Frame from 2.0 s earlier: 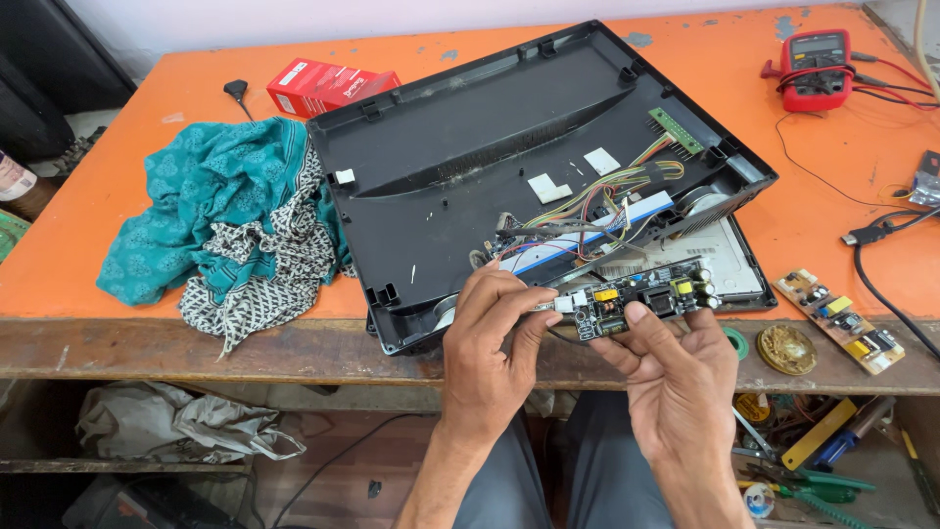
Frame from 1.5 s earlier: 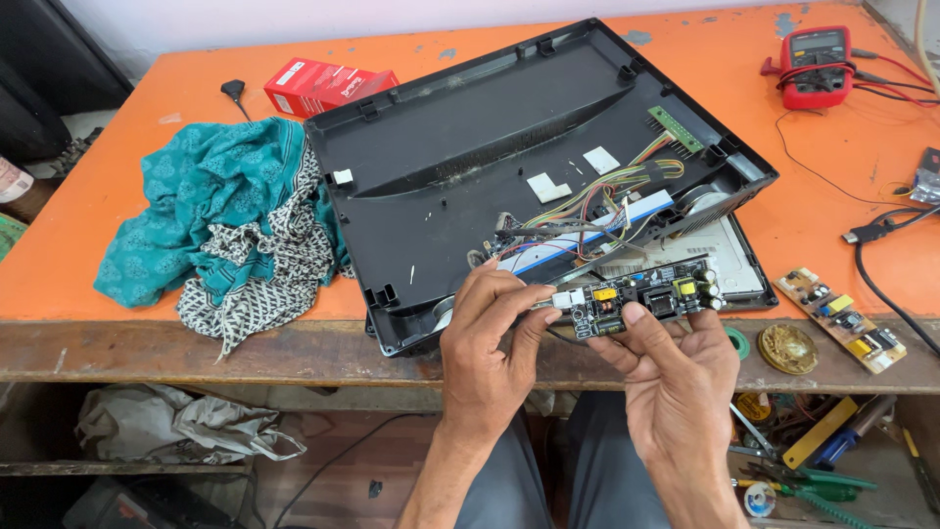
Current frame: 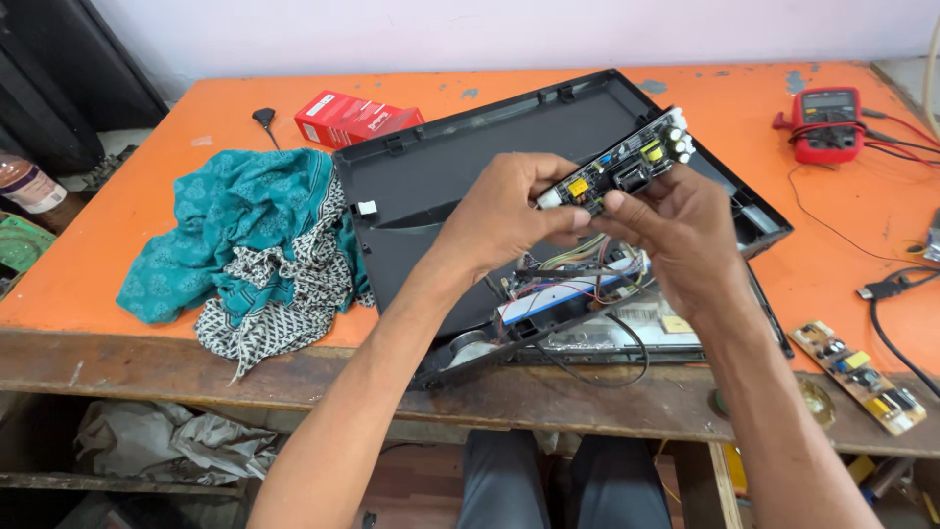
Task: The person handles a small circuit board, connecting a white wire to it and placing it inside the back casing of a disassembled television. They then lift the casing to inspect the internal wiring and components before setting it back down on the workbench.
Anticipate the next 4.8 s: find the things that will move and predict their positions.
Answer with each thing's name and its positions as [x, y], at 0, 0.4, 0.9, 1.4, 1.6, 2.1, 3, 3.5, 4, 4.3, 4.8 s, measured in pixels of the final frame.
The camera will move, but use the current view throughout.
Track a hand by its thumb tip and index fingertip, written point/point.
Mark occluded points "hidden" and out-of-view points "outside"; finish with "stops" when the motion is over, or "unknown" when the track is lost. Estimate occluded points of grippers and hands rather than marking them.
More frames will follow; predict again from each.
small black circuit board: [617, 166] [531, 148] [508, 165] [485, 179] [484, 178] [481, 182] [486, 182] [522, 192] [529, 196] [543, 219] [559, 228]
white wire with connector: hidden hidden hidden hidden hidden [596, 262] [683, 296] [662, 308] [664, 303] [686, 252] [652, 236]
short dark grey cable: [558, 272] [541, 263] [559, 219] [505, 194] stops
left hand: [587, 217]/[596, 187] [503, 183]/[507, 161] [482, 189]/[489, 174] [462, 204]/[468, 188] [458, 205]/[464, 188] [455, 210]/[462, 194] [462, 209]/[465, 194] [487, 218]/[493, 192] [489, 221]/[499, 192] [491, 230]/[512, 201] [503, 234]/[531, 201]
right hand: [612, 194]/[614, 175] [564, 277]/[557, 251] [629, 184]/[625, 180] [669, 157]/[652, 144] [710, 170]/[702, 155] [604, 254]/[581, 241] [705, 276]/[710, 284] [681, 298]/[700, 278] [719, 299]/[723, 286] [715, 259]/[722, 224] [630, 253]/[642, 204]

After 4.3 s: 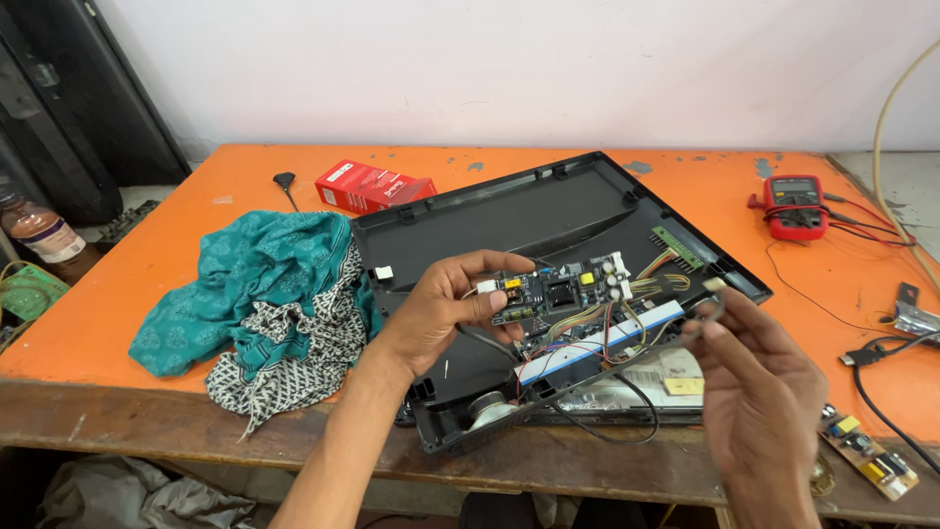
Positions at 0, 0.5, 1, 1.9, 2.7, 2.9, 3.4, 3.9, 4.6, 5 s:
small black circuit board: [558, 289] [574, 298] [589, 296] [545, 315] [538, 335] [541, 338] [540, 336] [549, 339] [572, 335] [586, 332]
white wire with connector: [690, 323] [662, 309] [683, 312] [636, 364] [597, 387] [593, 389] [602, 397] [612, 403] [650, 373] [666, 370]
left hand: [509, 298]/[527, 271] [522, 304]/[546, 272] [519, 307]/[496, 271] [529, 305]/[527, 318] [514, 309]/[529, 328] [522, 309]/[533, 336] [531, 316]/[526, 303] [553, 342]/[540, 312] [584, 313]/[562, 310] [600, 354]/[585, 355]
right hand: [719, 332]/[723, 299] [643, 326]/[651, 279] [656, 315]/[671, 272] [670, 356]/[661, 312] [606, 387]/[636, 341] [604, 389]/[635, 346] [610, 388]/[636, 350] [634, 385]/[638, 370] [642, 371]/[664, 347] [640, 362]/[672, 325]

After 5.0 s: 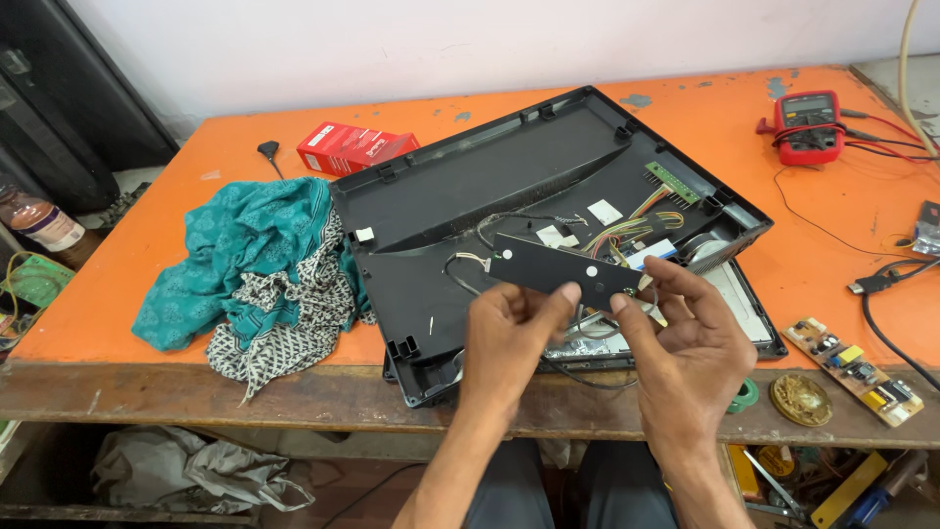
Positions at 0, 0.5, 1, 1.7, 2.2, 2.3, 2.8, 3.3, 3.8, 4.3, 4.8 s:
small black circuit board: [566, 273] [566, 291] [569, 292] [576, 281] [583, 284] [585, 284] [587, 285] [587, 287] [590, 292] stops
white wire with connector: [648, 304] [668, 329] [670, 325] [659, 298] [643, 306] [641, 309] [631, 311] [630, 313] [631, 321] stops
left hand: [580, 294]/[568, 297] [567, 304]/[595, 249] [575, 300]/[589, 248] [569, 300]/[576, 264] [568, 293]/[582, 269] [565, 290]/[583, 271] [569, 293]/[582, 273] [569, 290]/[584, 276] [560, 293]/[587, 277] [564, 295]/[587, 281] [573, 302]/[590, 281]
right hand: [621, 298]/[654, 258] [608, 307]/[634, 267] [614, 305]/[630, 269] [693, 303]/[691, 271] [667, 286]/[663, 264] [656, 284]/[650, 264] [649, 284]/[643, 264] [645, 281]/[639, 265] [640, 277]/[637, 272] stops

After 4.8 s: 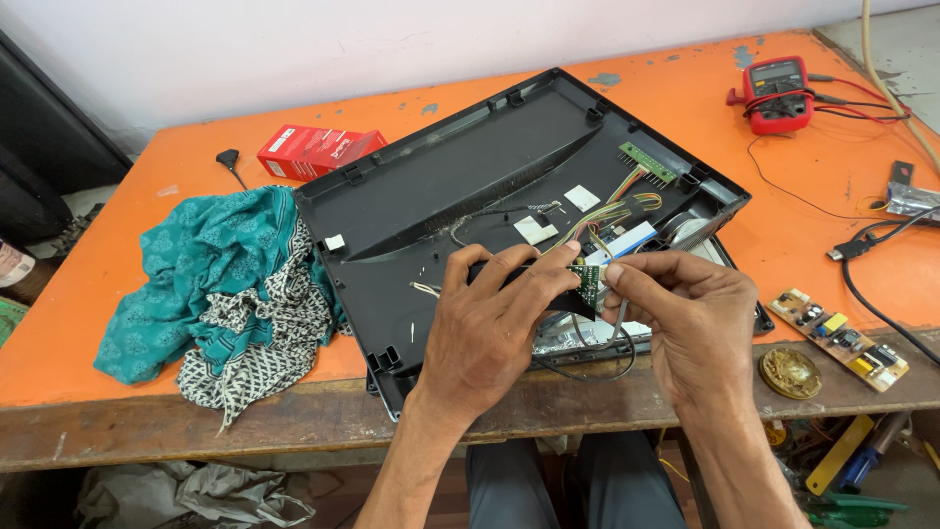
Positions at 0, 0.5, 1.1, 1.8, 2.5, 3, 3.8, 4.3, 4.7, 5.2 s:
white wire with connector: [618, 316] [615, 315] [612, 316] [612, 317] [607, 317] [605, 320] [608, 291] [612, 319] stops
left hand: [555, 298]/[570, 276] [550, 302]/[565, 277] [545, 300]/[566, 273] [548, 301]/[565, 277] [541, 303]/[564, 267] [546, 306]/[561, 268] [559, 311]/[568, 248] [549, 303]/[566, 270] stops
right hand: [619, 269]/[618, 263] [623, 270]/[617, 263] [620, 277]/[619, 264] [617, 276]/[616, 263] [611, 290]/[609, 267] [608, 291]/[611, 266] [613, 284]/[627, 263] stops

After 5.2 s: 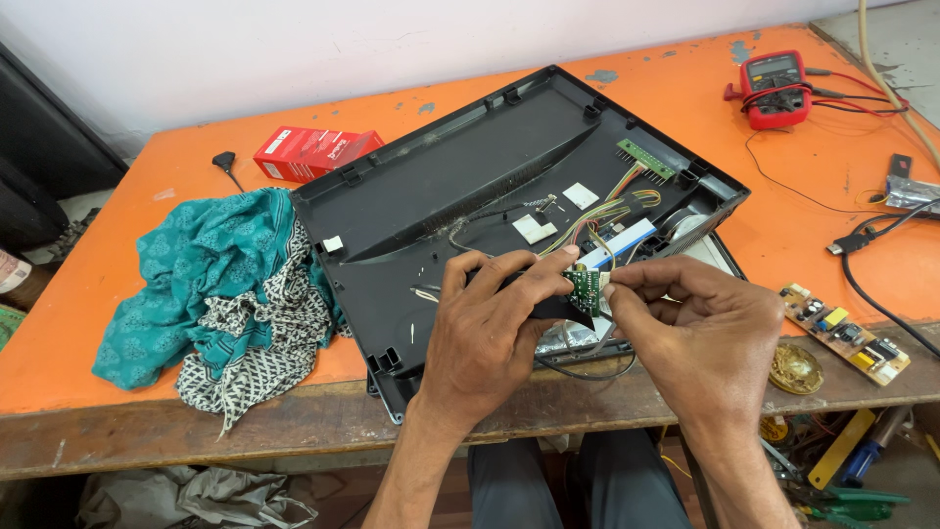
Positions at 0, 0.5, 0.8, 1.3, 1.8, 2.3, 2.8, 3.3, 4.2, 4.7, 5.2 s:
small black circuit board: [570, 294] [568, 294] [565, 294] [567, 294] [568, 295] [567, 295] [571, 298] [575, 297] [571, 301] [562, 304] [548, 301]
white wire with connector: [609, 323] [610, 325] [608, 328] [609, 325] [609, 324] [605, 319] [608, 324] [610, 324] [603, 327] [602, 323] [588, 318]
left hand: [551, 310]/[567, 271] [557, 314]/[564, 262] [557, 315]/[564, 256] [551, 311]/[565, 254] [546, 310]/[565, 254] [555, 315]/[563, 258] [553, 315]/[566, 260] [550, 313]/[561, 286] [550, 310]/[558, 290] [537, 312]/[560, 275] [533, 303]/[532, 309]
right hand: [616, 286]/[620, 271] [617, 288]/[620, 271] [614, 287]/[617, 270] [614, 283]/[617, 266] [614, 282]/[620, 265] [611, 297]/[608, 265] [618, 289]/[620, 268] [620, 285]/[623, 266] [608, 290]/[604, 269] [614, 295]/[603, 281] [608, 303]/[596, 282]

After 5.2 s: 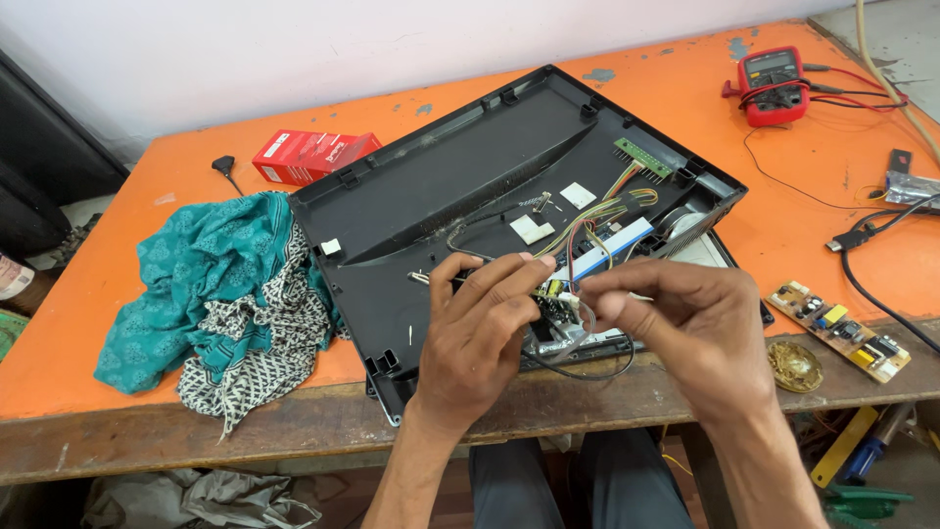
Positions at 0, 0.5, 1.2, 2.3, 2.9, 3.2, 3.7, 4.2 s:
small black circuit board: [542, 301] [545, 315] [478, 312] [463, 271] [375, 267] [373, 275] [388, 197] [492, 142]
white wire with connector: [583, 317] [576, 322] [564, 352] [501, 290] [433, 322] [428, 327] [431, 265] [527, 184]
left hand: [527, 304]/[526, 310] [533, 316]/[533, 306] [547, 325]/[549, 301] [460, 273]/[477, 239] [399, 270]/[380, 235] [394, 276]/[375, 243] [407, 209]/[375, 139] [510, 161]/[493, 88]
right hand: [602, 303]/[590, 282] [585, 336]/[588, 314] [578, 358]/[581, 335] [611, 292]/[609, 260] [585, 302]/[564, 271] [582, 295]/[565, 267] [580, 291]/[565, 265] [571, 311]/[566, 265]

